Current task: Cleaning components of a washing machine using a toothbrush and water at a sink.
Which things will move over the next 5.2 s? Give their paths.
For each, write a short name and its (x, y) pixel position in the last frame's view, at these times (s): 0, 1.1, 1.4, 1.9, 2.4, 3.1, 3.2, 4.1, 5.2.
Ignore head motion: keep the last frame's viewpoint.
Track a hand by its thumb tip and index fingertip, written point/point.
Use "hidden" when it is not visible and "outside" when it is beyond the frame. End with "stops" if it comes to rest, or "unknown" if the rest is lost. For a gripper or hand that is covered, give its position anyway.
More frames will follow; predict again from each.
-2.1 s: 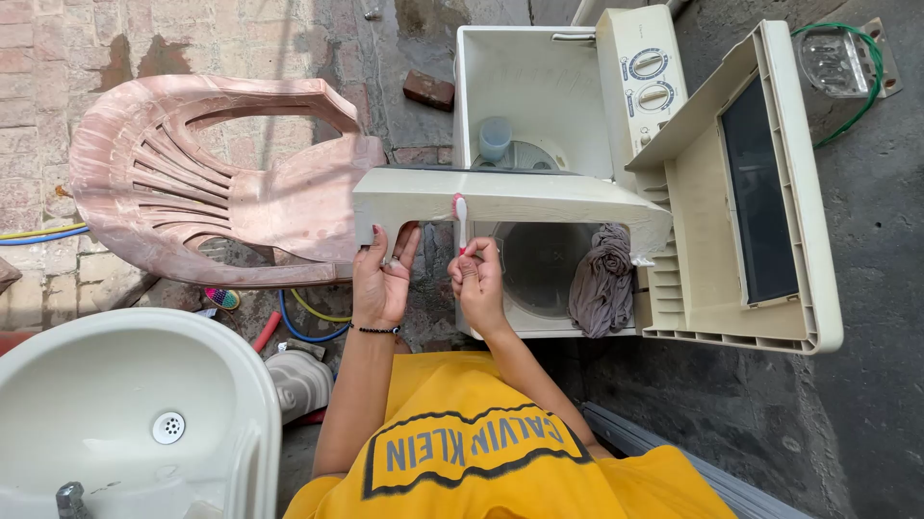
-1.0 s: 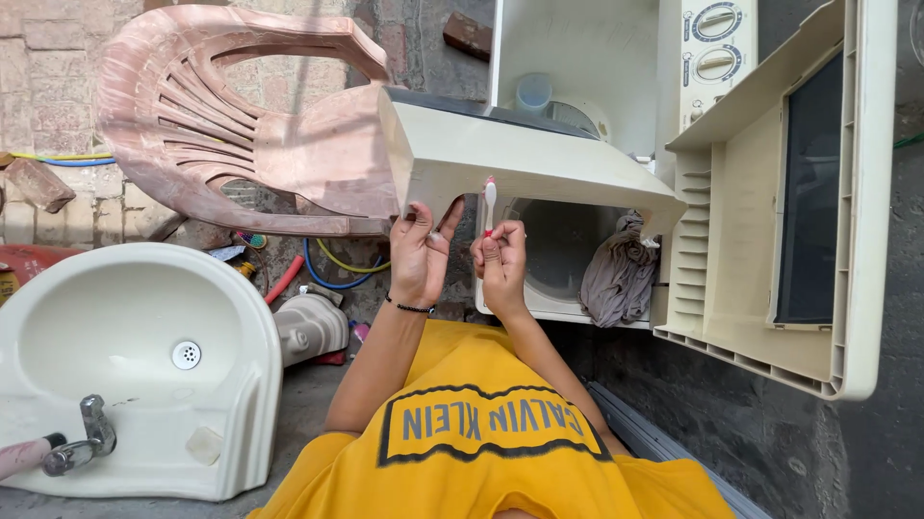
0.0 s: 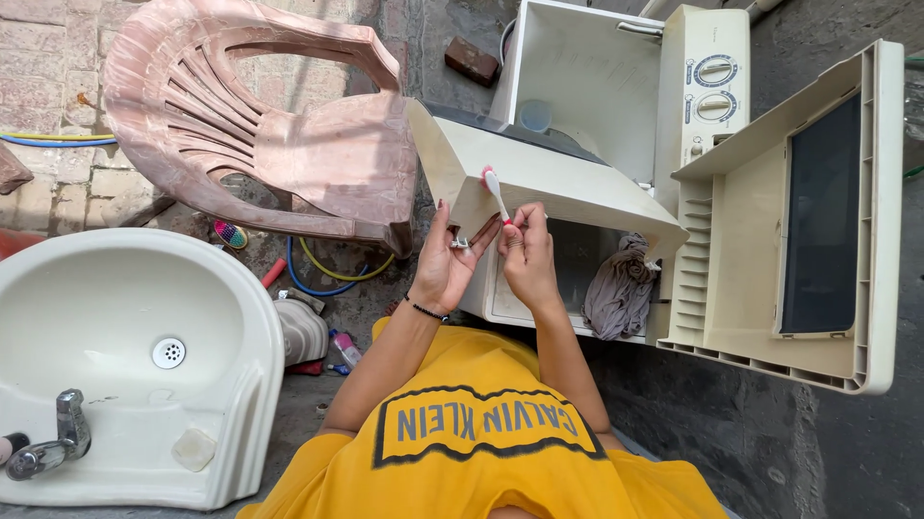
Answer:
red and white toothbrush: (507, 221) (497, 256) (482, 261) (482, 279) (468, 291) (485, 250) (479, 258) (479, 259) (554, 210)
cream detached washer lid with dark window: (537, 173) (535, 174) (530, 175) (522, 184) (517, 172) (527, 188) (525, 188) (520, 198) (551, 187)
left hand: (440, 206)/(468, 194) (429, 203)/(467, 195) (422, 200)/(459, 191) (416, 212)/(455, 206) (417, 212)/(453, 204) (418, 213)/(452, 206) (414, 218)/(445, 210) (421, 213)/(425, 208) (414, 225)/(424, 211)
right hand: (497, 227)/(504, 230) (498, 258)/(506, 259) (479, 264)/(487, 263) (479, 277)/(484, 282) (470, 281)/(469, 286) (482, 251)/(491, 251) (472, 254)/(482, 252) (478, 271)/(482, 256) (543, 213)/(561, 207)

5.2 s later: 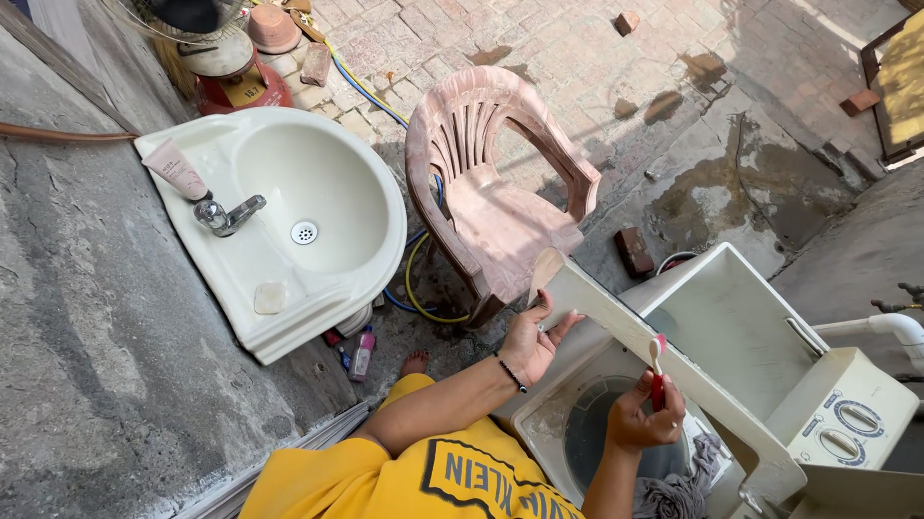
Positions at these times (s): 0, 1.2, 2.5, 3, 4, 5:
red and white toothbrush: (658, 376) (589, 333) (629, 385) (707, 441) (632, 374) (582, 391)
cream detached washer lid with dark window: (667, 360) (669, 356) (683, 361) (686, 366) (679, 354) (642, 350)
left hand: (545, 296)/(556, 294) (540, 299)/(571, 299) (551, 302)/(580, 302) (551, 305)/(577, 301) (561, 306)/(595, 313) (549, 304)/(581, 319)
right hand: (647, 371)/(666, 380) (603, 341)/(611, 340) (641, 398)/(644, 401) (688, 432)/(693, 436) (618, 373)/(625, 372) (576, 395)/(580, 399)

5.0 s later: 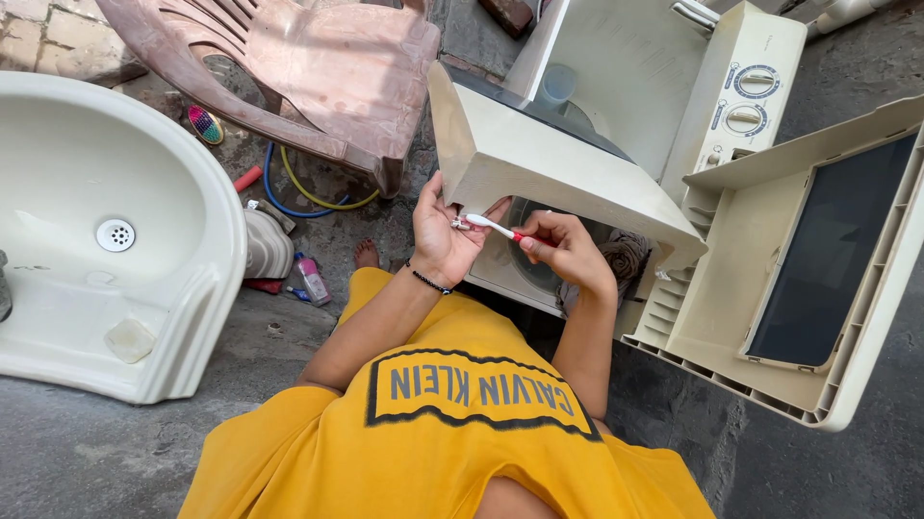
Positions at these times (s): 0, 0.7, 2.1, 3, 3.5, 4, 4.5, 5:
red and white toothbrush: (518, 238) (511, 234) (523, 249) (520, 251) (523, 250) (518, 248) (500, 271) (489, 256)
left hand: (436, 171)/(479, 164) (420, 171)/(483, 165) (427, 183)/(487, 180) (435, 183)/(491, 179) (437, 179)/(490, 177) (432, 180)/(486, 178) (417, 179)/(472, 181) (417, 178)/(468, 180)
right hand: (514, 245)/(520, 247) (514, 247)/(519, 245) (526, 260)/(528, 253) (520, 258)/(525, 251) (523, 258)/(529, 253) (525, 256)/(530, 250) (502, 269)/(503, 277) (492, 256)/(498, 254)

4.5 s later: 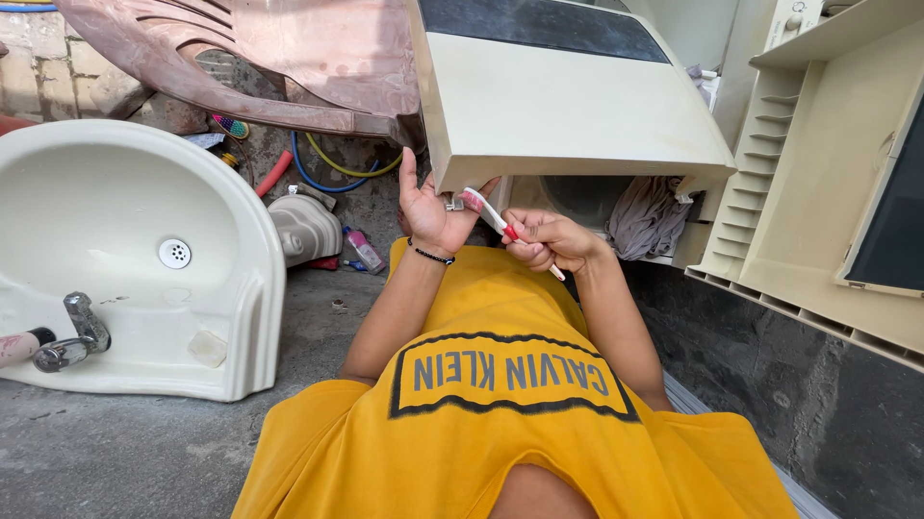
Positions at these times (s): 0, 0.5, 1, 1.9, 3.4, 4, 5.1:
red and white toothbrush: (513, 234) (498, 219) (494, 216) (516, 201) (518, 168) (563, 179) (632, 120)
cream detached washer lid with dark window: (566, 94) (563, 96) (561, 89) (561, 87) (577, 84) (579, 100) (539, 50)
left hand: (401, 153)/(461, 141) (402, 151)/(458, 140) (401, 144)/(455, 134) (413, 138)/(461, 128) (422, 131)/(466, 121) (464, 152)/(462, 130) (355, 126)/(367, 104)
right hand: (514, 232)/(517, 240) (501, 218)/(508, 215) (488, 219)/(505, 232) (511, 204)/(512, 201) (514, 170)/(523, 170) (558, 176)/(544, 187) (631, 110)/(618, 131)

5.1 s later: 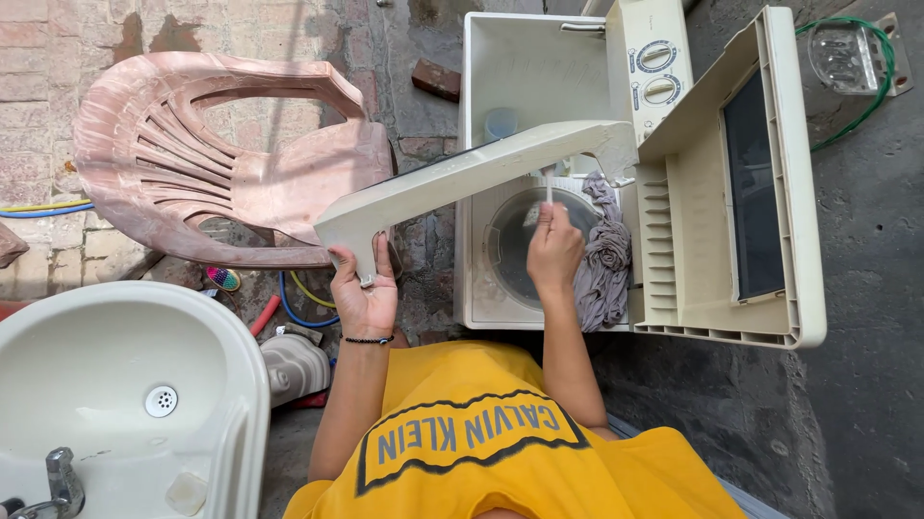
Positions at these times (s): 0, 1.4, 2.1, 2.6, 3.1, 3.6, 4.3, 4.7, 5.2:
red and white toothbrush: (550, 209) (571, 173) (609, 176) (627, 208) (549, 244) (510, 254) (530, 249) (502, 252) (500, 243)
cream detached washer lid with dark window: (469, 173) (446, 168) (443, 174) (460, 181) (466, 192) (462, 195) (461, 200) (446, 211) (433, 219)
left hand: (337, 245)/(346, 229) (326, 249)/(330, 236) (291, 236)/(306, 213) (430, 178)/(438, 175) (447, 194)/(446, 188) (451, 198)/(451, 194) (445, 208)/(444, 202) (422, 224)/(420, 218) (409, 235)/(411, 226)
right hand: (545, 202)/(544, 219) (554, 183)/(555, 192) (578, 187)/(604, 159) (574, 211)/(619, 192) (570, 235)/(543, 236) (529, 238)/(509, 244) (547, 237)/(529, 241) (513, 239)/(498, 243) (508, 232)/(493, 231)

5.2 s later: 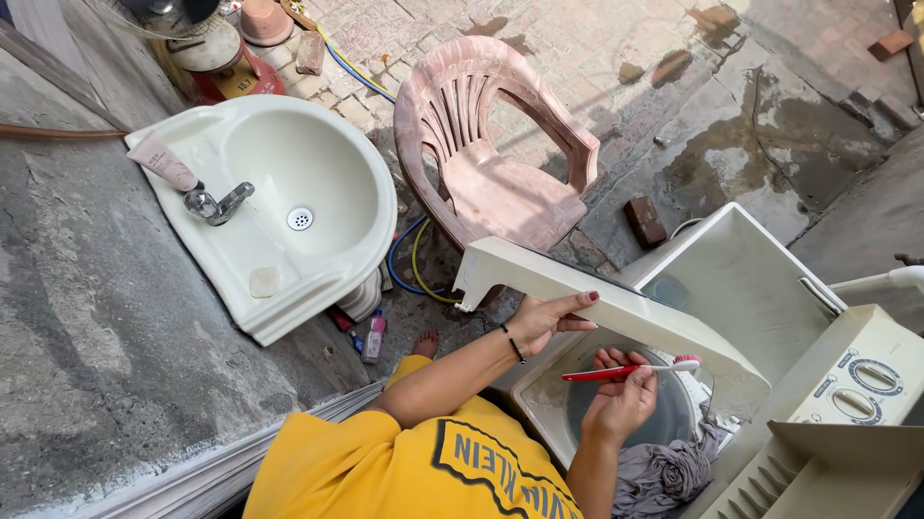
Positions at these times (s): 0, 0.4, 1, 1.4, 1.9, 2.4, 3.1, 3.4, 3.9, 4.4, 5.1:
red and white toothbrush: (631, 371) (637, 369) (620, 377) (636, 375) (653, 384) (673, 383) (634, 383) (643, 383) (625, 375) (667, 408) (685, 465)
cream detached washer lid with dark window: (614, 306) (621, 304) (622, 309) (628, 309) (635, 307) (642, 305) (653, 314) (653, 314) (652, 317) (649, 314) (633, 297)
left hand: (588, 297)/(590, 293) (590, 297)/(593, 290) (592, 311)/(595, 301) (599, 313)/(603, 303) (604, 305)/(608, 295) (626, 306)/(623, 299) (639, 315)/(632, 306) (641, 317)/(635, 309) (641, 321)/(635, 312) (636, 314)/(630, 303) (620, 286)/(615, 279)
right hand: (648, 370)/(634, 357) (654, 365)/(637, 354) (627, 373)/(615, 364) (642, 371)/(638, 365) (677, 381)/(679, 376) (690, 381)/(682, 374) (660, 382)/(648, 375) (662, 381)/(653, 376) (664, 379)/(654, 374) (679, 406)/(669, 399) (694, 453)/(684, 458)

